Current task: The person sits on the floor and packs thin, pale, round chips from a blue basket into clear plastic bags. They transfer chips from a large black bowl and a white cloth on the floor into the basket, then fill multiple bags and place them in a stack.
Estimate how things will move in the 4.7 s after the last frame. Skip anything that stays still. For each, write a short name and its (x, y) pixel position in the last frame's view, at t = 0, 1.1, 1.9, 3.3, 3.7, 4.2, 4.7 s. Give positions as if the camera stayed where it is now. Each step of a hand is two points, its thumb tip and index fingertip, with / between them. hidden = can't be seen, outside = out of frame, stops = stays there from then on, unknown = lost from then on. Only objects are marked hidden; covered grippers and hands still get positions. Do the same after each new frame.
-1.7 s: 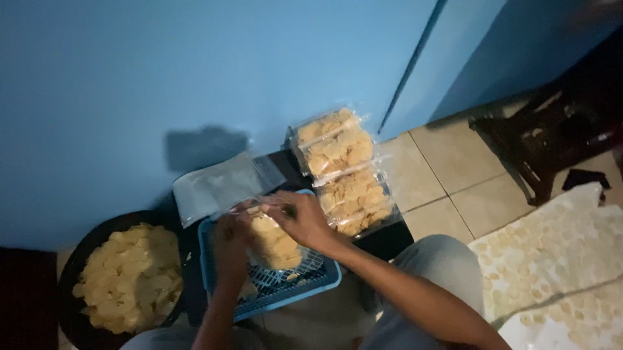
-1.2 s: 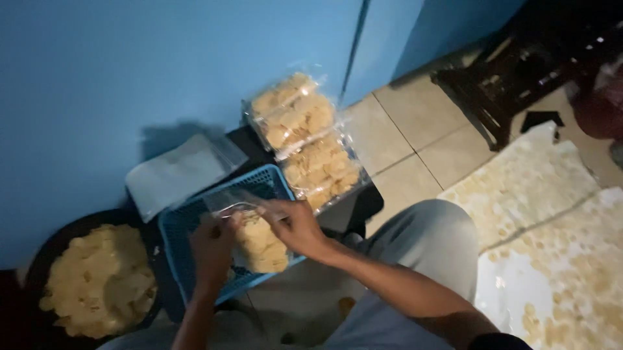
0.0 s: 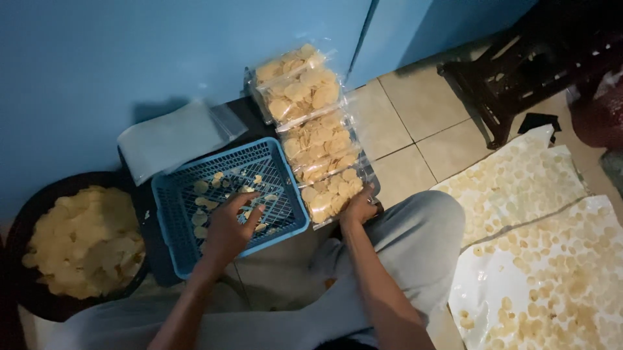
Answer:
blue plastic basket: (231, 206) (231, 206) (250, 194) outside outside outside outside
left hand: (263, 206)/(260, 193) outside/(4, 349) (150, 349)/(155, 342) outside outside outside outside
right hand: (375, 186)/(372, 199) (385, 269)/(394, 282) (269, 251)/(265, 223) outside (90, 346)/(81, 345) (217, 322)/(211, 319) (213, 314)/(195, 324)

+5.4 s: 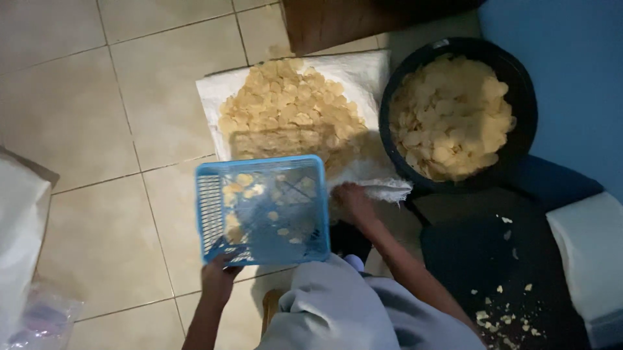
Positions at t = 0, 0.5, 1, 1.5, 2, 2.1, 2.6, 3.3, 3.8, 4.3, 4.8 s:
blue plastic basket: (263, 211) (319, 215) (323, 214) (318, 197) (322, 202) stops
handful of pale round chips: hidden hidden hidden hidden hidden (299, 123) (301, 120) (321, 108) (331, 186) hidden hidden
left hand: (237, 259)/(237, 254) (287, 245)/(282, 245) (278, 233)/(274, 239) (270, 195)/(249, 196) (266, 125)/(245, 133) (282, 122)/(264, 129) (297, 113)/(296, 119) (313, 113)/(305, 102) (327, 196)/(326, 188) (249, 88)/(233, 68) (291, 97)/(285, 95)
right hand: (335, 197)/(340, 200) (385, 178)/(375, 185) (367, 183)/(371, 169) (354, 160)/(361, 145) (329, 123)/(346, 108) (308, 117)/(335, 112) (307, 119)/(320, 119) (319, 107)/(336, 101) (345, 197)/(338, 202) (346, 131)/(349, 134) (311, 87)/(315, 87)

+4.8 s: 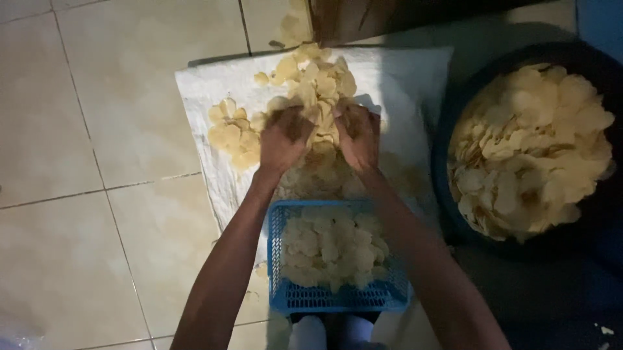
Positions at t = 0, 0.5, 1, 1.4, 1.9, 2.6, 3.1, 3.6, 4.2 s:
handful of pale round chips: (321, 115) (323, 106) (364, 201) hidden hidden hidden hidden hidden hidden
handful of pale round chips: hidden hidden hidden hidden (321, 171) (356, 170) (344, 263) hidden hidden
left hand: (311, 119)/(300, 112) (321, 119)/(303, 105) (356, 225)/(350, 200) (287, 218)/(284, 203) (313, 157)/(286, 151) (365, 174)/(354, 158) (319, 250)/(321, 238) (326, 70)/(300, 38) (264, 99)/(223, 95)
right hand: (340, 108)/(345, 107) (323, 114)/(338, 99) (373, 220)/(380, 198) (371, 251)/(368, 237) (335, 158)/(358, 152) (372, 166)/(364, 160) (371, 260)/(365, 248) (369, 200)/(366, 200) (357, 129)/(395, 108)

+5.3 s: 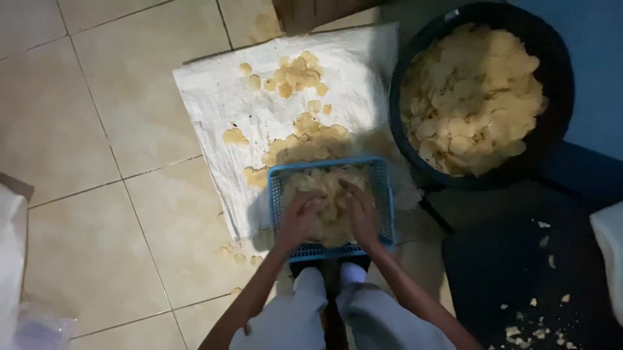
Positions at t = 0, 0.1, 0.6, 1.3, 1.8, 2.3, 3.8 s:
blue plastic basket: (331, 208) (331, 208) (331, 208) (331, 208) (330, 205) (327, 182) outside
handful of pale round chips: hidden hidden (311, 147) (331, 167) hidden hidden hidden
left hand: (313, 198)/(313, 189) (298, 196)/(299, 192) (304, 138)/(277, 134) (327, 172)/(326, 167) (278, 221)/(271, 217) (262, 195)/(264, 190) (519, 260)/(497, 233)
right hand: (347, 189)/(341, 179) (352, 192)/(343, 183) (320, 134)/(339, 121) (351, 166)/(339, 167) (385, 205)/(392, 200) (387, 220)/(387, 221) outside

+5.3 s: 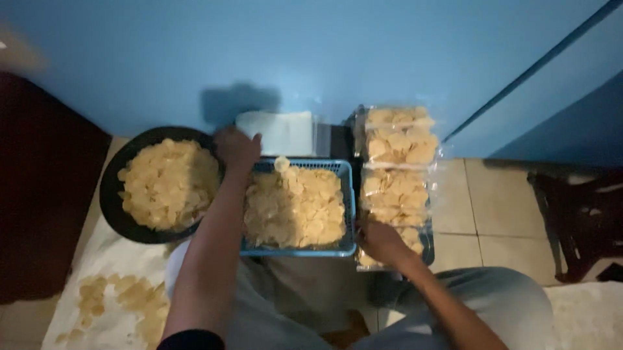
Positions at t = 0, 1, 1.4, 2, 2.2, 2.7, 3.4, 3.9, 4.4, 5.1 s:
empty clear plastic bag: (277, 131) (271, 121) (254, 103) (286, 111) (293, 124) (286, 119) (159, 82) (179, 77) (328, 137) (351, 150)
left hand: (259, 134)/(235, 130) (228, 129)/(226, 129) (234, 107)/(231, 104) (243, 115)/(242, 118) (284, 127)/(279, 120) (237, 101)/(244, 108) (119, 98)/(139, 106) (161, 96)/(170, 102) (308, 172)/(308, 175) (349, 179)/(346, 159)
right hand: (356, 239)/(363, 240) (360, 221)/(368, 222) (344, 143)/(340, 151) (331, 137)/(329, 135) (318, 137)/(315, 135) (333, 132)/(332, 137) (311, 137)/(323, 141) (306, 130)/(312, 138) (340, 138)/(324, 132) (359, 181)/(350, 166)

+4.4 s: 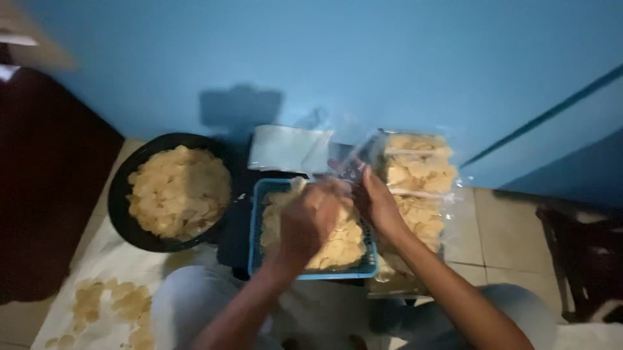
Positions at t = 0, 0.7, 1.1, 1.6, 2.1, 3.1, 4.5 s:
empty clear plastic bag: (352, 165) (379, 180) (373, 183) (362, 176) (363, 183) (384, 200) (321, 191)
left hand: (332, 200)/(331, 203) (376, 213)/(374, 192) (371, 215)/(371, 196) (358, 210)/(359, 191) (352, 215)/(355, 201) (363, 225)/(369, 213) (339, 207)/(340, 214)
right hand: (366, 169)/(348, 159) (385, 215)/(373, 197) (386, 214)/(371, 200) (371, 215)/(362, 198) (365, 224)/(357, 207) (372, 223)/(361, 220) (345, 226)/(345, 210)

